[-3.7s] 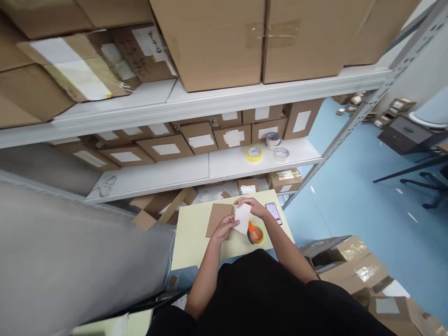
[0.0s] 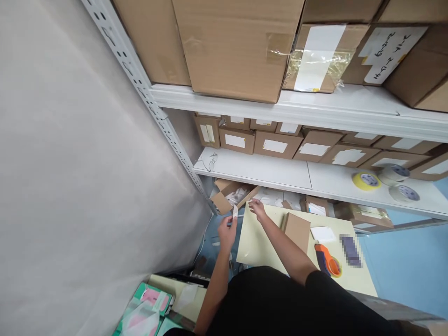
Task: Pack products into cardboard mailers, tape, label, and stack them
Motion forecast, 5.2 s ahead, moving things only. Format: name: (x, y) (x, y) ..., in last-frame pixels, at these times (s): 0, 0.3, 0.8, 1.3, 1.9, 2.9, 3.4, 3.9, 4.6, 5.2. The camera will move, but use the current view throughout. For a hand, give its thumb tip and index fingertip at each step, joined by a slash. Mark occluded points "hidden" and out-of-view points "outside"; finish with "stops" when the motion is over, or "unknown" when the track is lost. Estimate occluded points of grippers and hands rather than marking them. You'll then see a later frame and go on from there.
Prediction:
white shipping label: (235, 214) (261, 217) (296, 226) (297, 229) (296, 231) hidden hidden hidden hidden hidden
small cardboard mailer: (297, 232) (297, 232) (297, 232) (297, 232) (294, 230) (277, 231) (346, 255) outside outside outside
left hand: (236, 218)/(235, 218) (263, 226)/(264, 225) (291, 231)/(286, 232) (291, 235)/(290, 235) (292, 237)/(284, 229) (278, 240)/(270, 226) (337, 261)/(333, 241) outside/(439, 330) outside outside
right hand: (249, 202)/(251, 203) (268, 219)/(266, 224) (302, 235)/(301, 236) (303, 240)/(306, 233) (302, 241)/(305, 239) (282, 244)/(281, 238) (345, 278)/(352, 270) outside outside outside

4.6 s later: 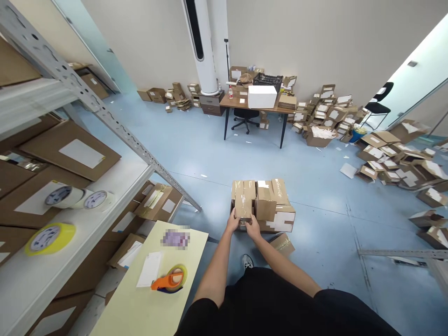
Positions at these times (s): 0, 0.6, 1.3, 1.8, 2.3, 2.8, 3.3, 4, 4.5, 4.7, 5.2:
small cardboard mailer: (243, 206) (237, 207) (240, 202) (239, 178) (237, 182) (241, 186) stops
orange and blue tape dispenser: (170, 279) (170, 279) (170, 279) (170, 279) (170, 279) (170, 279) (170, 279) (184, 279) outside outside outside
left hand: (241, 217)/(236, 206) (234, 221)/(228, 210) (235, 213)/(235, 206) (236, 188)/(232, 182) (236, 192)/(235, 188) (222, 201)/(217, 194) (147, 261)/(137, 255) outside outside outside outside
right hand: (246, 222)/(247, 213) (243, 227)/(246, 216) (242, 214)/(244, 207) (240, 188)/(241, 184) (240, 192)/(240, 188) (231, 199)/(233, 192) (161, 253)/(157, 246) (180, 298)/(182, 287) outside outside outside

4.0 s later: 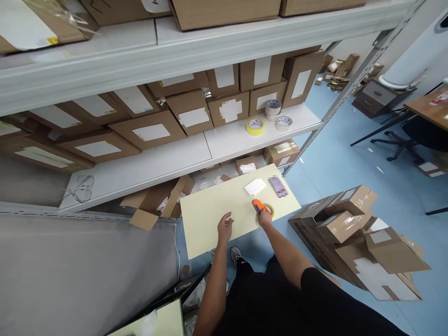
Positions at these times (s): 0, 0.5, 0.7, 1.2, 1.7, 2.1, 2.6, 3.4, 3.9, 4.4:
orange and blue tape dispenser: (262, 208) (242, 204) (234, 205) (229, 195) (239, 178) (245, 175) (246, 172) (231, 140) (237, 138) (237, 138)
left hand: (232, 217)/(231, 213) (215, 203)/(217, 198) (211, 201)/(215, 194) (210, 186)/(213, 190) (226, 164)/(232, 168) (230, 158)/(234, 160) (235, 160)/(239, 158) (212, 194)/(197, 180) (194, 239)/(179, 230) outside
right hand: (258, 215)/(261, 211) (240, 211)/(242, 206) (231, 215)/(234, 208) (229, 208)/(231, 201) (243, 187)/(241, 181) (251, 182)/(248, 177) (252, 178)/(248, 172) (235, 144)/(233, 139) (199, 193)/(192, 187) outside

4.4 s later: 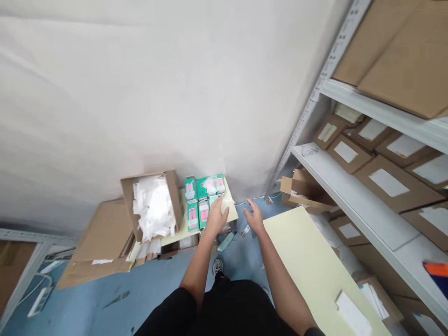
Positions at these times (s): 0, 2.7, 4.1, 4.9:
green product box: (190, 189) (254, 205) (315, 251) (319, 246)
left hand: (228, 208)/(225, 195) (244, 218)/(248, 204) (307, 249)/(318, 251) (322, 241)/(325, 240)
right hand: (245, 208)/(245, 199) (253, 220)/(257, 210) (305, 258)/(315, 256) (309, 252)/(318, 252)

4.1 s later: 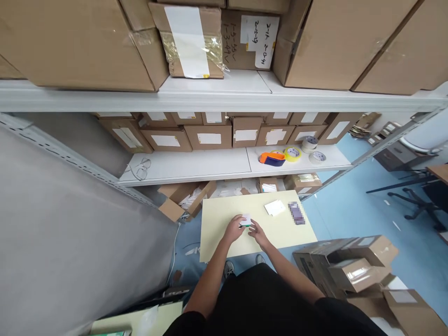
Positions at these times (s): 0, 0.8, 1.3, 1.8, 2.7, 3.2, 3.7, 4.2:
pink tumbler: hidden hidden (243, 216) (243, 216) (248, 206) (236, 211) (245, 207) (246, 203)
left hand: (243, 228)/(246, 219) (240, 209)/(240, 204) (239, 217)/(241, 209) (241, 225)/(243, 210) (240, 224)/(235, 203) (243, 208)/(230, 187) (248, 201)/(236, 177) (248, 199)/(231, 174)
right hand: (249, 234)/(249, 220) (246, 226)/(247, 215) (250, 216)/(248, 213) (243, 222)/(244, 212) (251, 199)/(255, 191) (240, 212)/(243, 195) (245, 223)/(254, 195) (244, 221)/(259, 193)

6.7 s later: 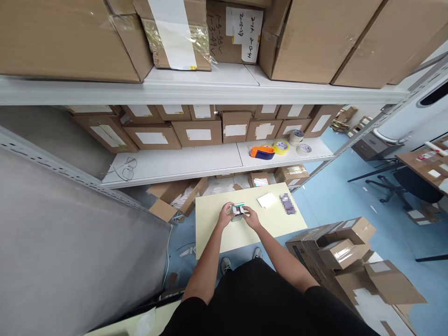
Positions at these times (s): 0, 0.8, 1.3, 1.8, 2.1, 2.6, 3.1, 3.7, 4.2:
orange and blue tape dispenser: (262, 152) (262, 152) (262, 152) (262, 152) (262, 152) (260, 152) (253, 167) (272, 210) (282, 219)
green product box: (238, 212) (238, 211) (230, 208) (204, 205) (200, 204) stops
left hand: (236, 214)/(235, 205) (236, 214)/(235, 208) (227, 210)/(223, 204) (200, 206)/(195, 200) (213, 206)/(207, 198) (243, 219)/(239, 214) (246, 222)/(241, 217) (253, 216)/(250, 211) (254, 227)/(250, 222)

